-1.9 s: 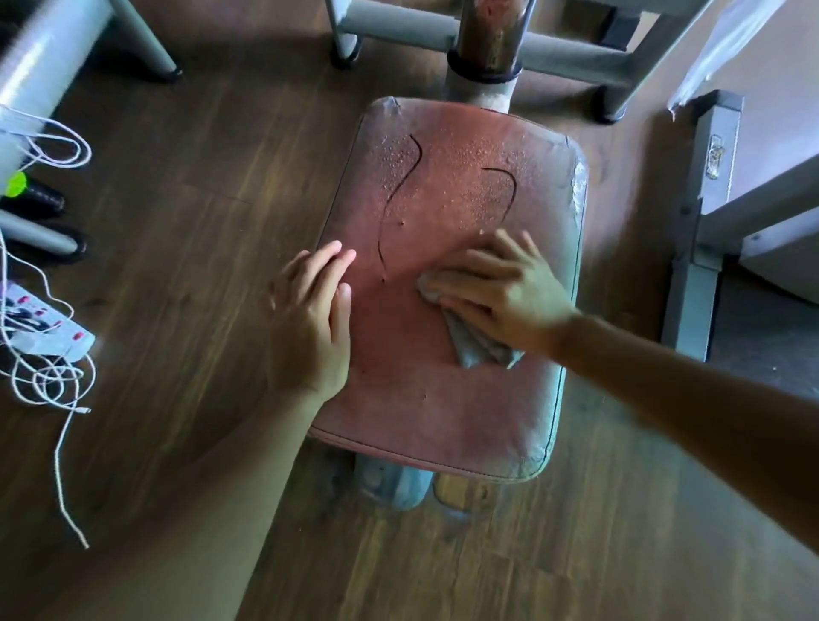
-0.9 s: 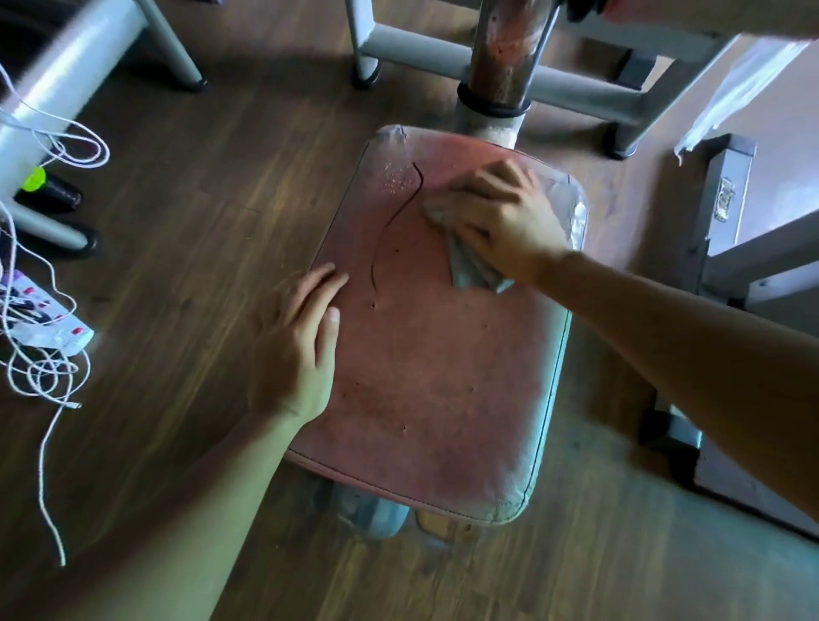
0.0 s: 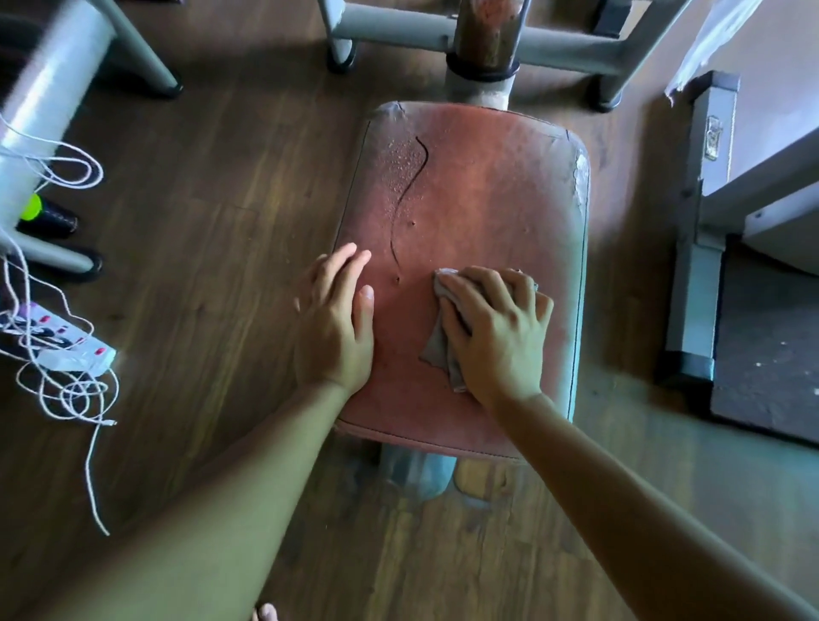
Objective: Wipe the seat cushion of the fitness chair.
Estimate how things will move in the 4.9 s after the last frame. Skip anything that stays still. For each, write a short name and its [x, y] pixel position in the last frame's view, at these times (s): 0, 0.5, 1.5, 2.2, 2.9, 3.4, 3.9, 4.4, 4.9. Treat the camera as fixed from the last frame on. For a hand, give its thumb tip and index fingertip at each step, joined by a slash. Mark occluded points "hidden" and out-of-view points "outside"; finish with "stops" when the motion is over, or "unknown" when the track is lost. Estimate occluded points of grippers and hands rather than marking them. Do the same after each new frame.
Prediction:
grey cleaning cloth: [450, 333] [432, 364] [357, 482] [379, 469] [382, 472] [354, 466] [400, 480] [383, 474] [397, 476]
left hand: [364, 284]/[364, 255] [351, 289]/[371, 276] [338, 366]/[379, 330] [334, 333]/[376, 328] [345, 346]/[374, 337] [347, 348]/[373, 340] [352, 340]/[376, 322] [353, 338]/[374, 324] [350, 345]/[376, 326]
right hand: [450, 295]/[449, 278] [438, 326]/[444, 311] [354, 466]/[367, 450] [388, 454]/[399, 454] [392, 454]/[396, 458] [353, 444]/[357, 447] [412, 463]/[416, 462] [387, 453]/[388, 455] [399, 452]/[398, 459]

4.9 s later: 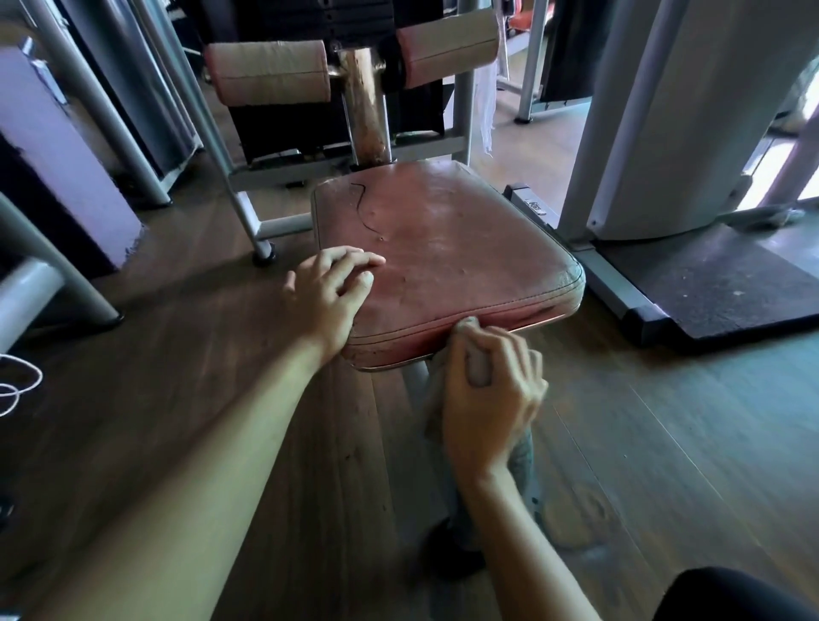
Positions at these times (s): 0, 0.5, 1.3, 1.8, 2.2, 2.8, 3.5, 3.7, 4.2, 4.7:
grey cleaning cloth: [468, 366] [507, 367] [522, 354] [553, 338] [559, 334] [531, 344] [539, 349] [564, 262] [508, 272] [510, 260]
left hand: [365, 268]/[380, 252] [384, 272]/[390, 265] [422, 277]/[431, 274] [423, 275]/[431, 272] [425, 272]/[432, 271] [421, 271]/[429, 270] [425, 275]/[430, 272] [426, 274]/[430, 270] [418, 271]/[420, 268] [413, 269]/[415, 269]
right hand: [456, 336]/[459, 337] [501, 331]/[507, 319] [515, 322]/[519, 324] [558, 305]/[562, 314] [560, 304]/[563, 310] [529, 312]/[534, 322] [527, 318]/[538, 321] [552, 219]/[558, 211] [483, 259]/[474, 238] [481, 256]/[470, 240]

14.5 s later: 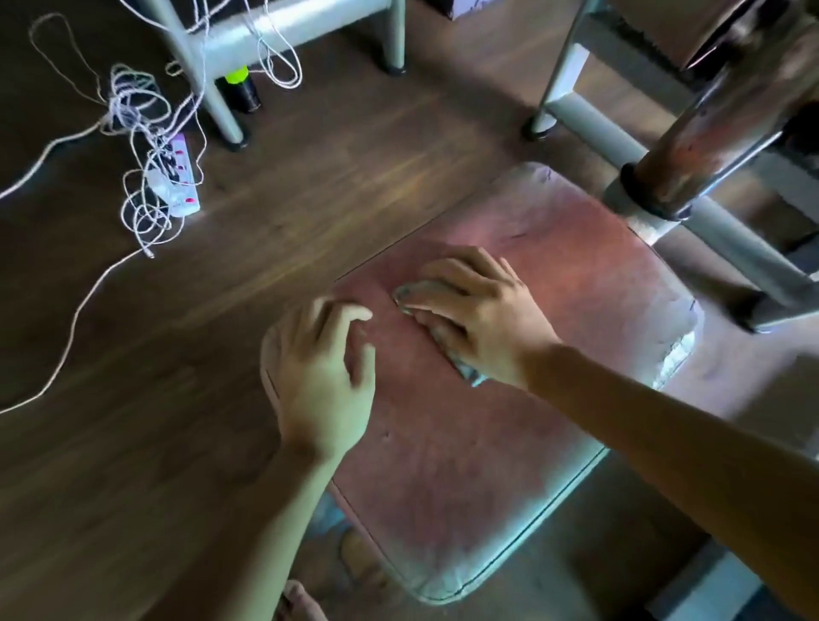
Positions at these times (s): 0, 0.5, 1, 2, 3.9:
grey cleaning cloth: hidden hidden [518, 257] [581, 254] [631, 226]

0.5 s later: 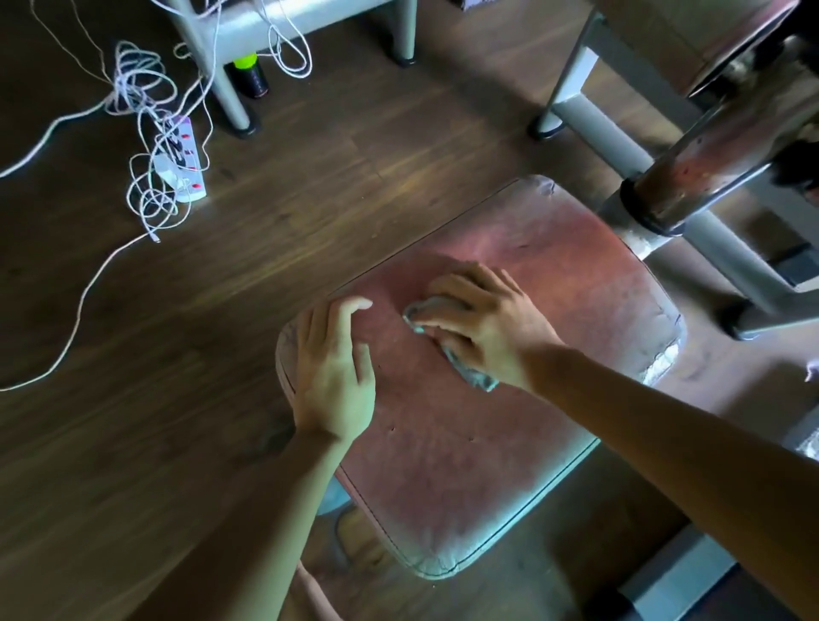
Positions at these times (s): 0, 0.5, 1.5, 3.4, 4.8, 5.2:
grey cleaning cloth: hidden [519, 268] [578, 268] [626, 242] [556, 185] [556, 185]

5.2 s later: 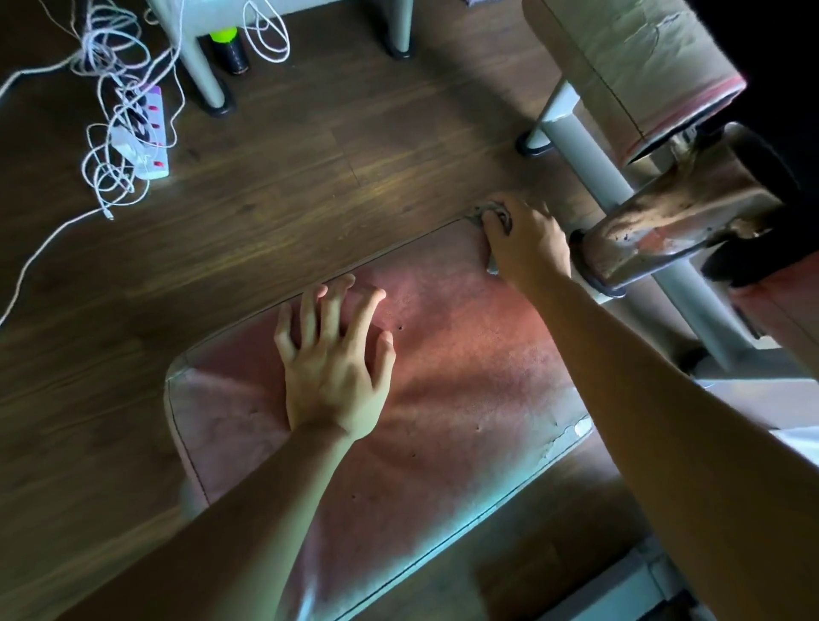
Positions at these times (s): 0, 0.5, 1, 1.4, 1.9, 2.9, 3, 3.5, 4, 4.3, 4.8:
grey cleaning cloth: [498, 230] [514, 323] [477, 388] [476, 385] [478, 387] [294, 384] [282, 387] [306, 396] [306, 354] [299, 340] [201, 277]
left hand: [381, 333]/[371, 295] [380, 335]/[372, 299] [382, 317]/[410, 301] [382, 321]/[410, 302] [382, 325]/[413, 307] [310, 342]/[346, 366] [262, 378]/[340, 380] [291, 409]/[356, 376] [305, 387]/[334, 350] [281, 361]/[328, 354] [196, 285]/[222, 256]
right hand: [491, 209]/[492, 200] [488, 338]/[496, 308] [429, 408]/[467, 378] [430, 405]/[468, 378] [429, 407]/[469, 381] [287, 429]/[309, 409] [290, 434]/[308, 412] [297, 492]/[304, 461] [269, 448]/[314, 439] [271, 413]/[308, 404] [281, 398]/[300, 391]

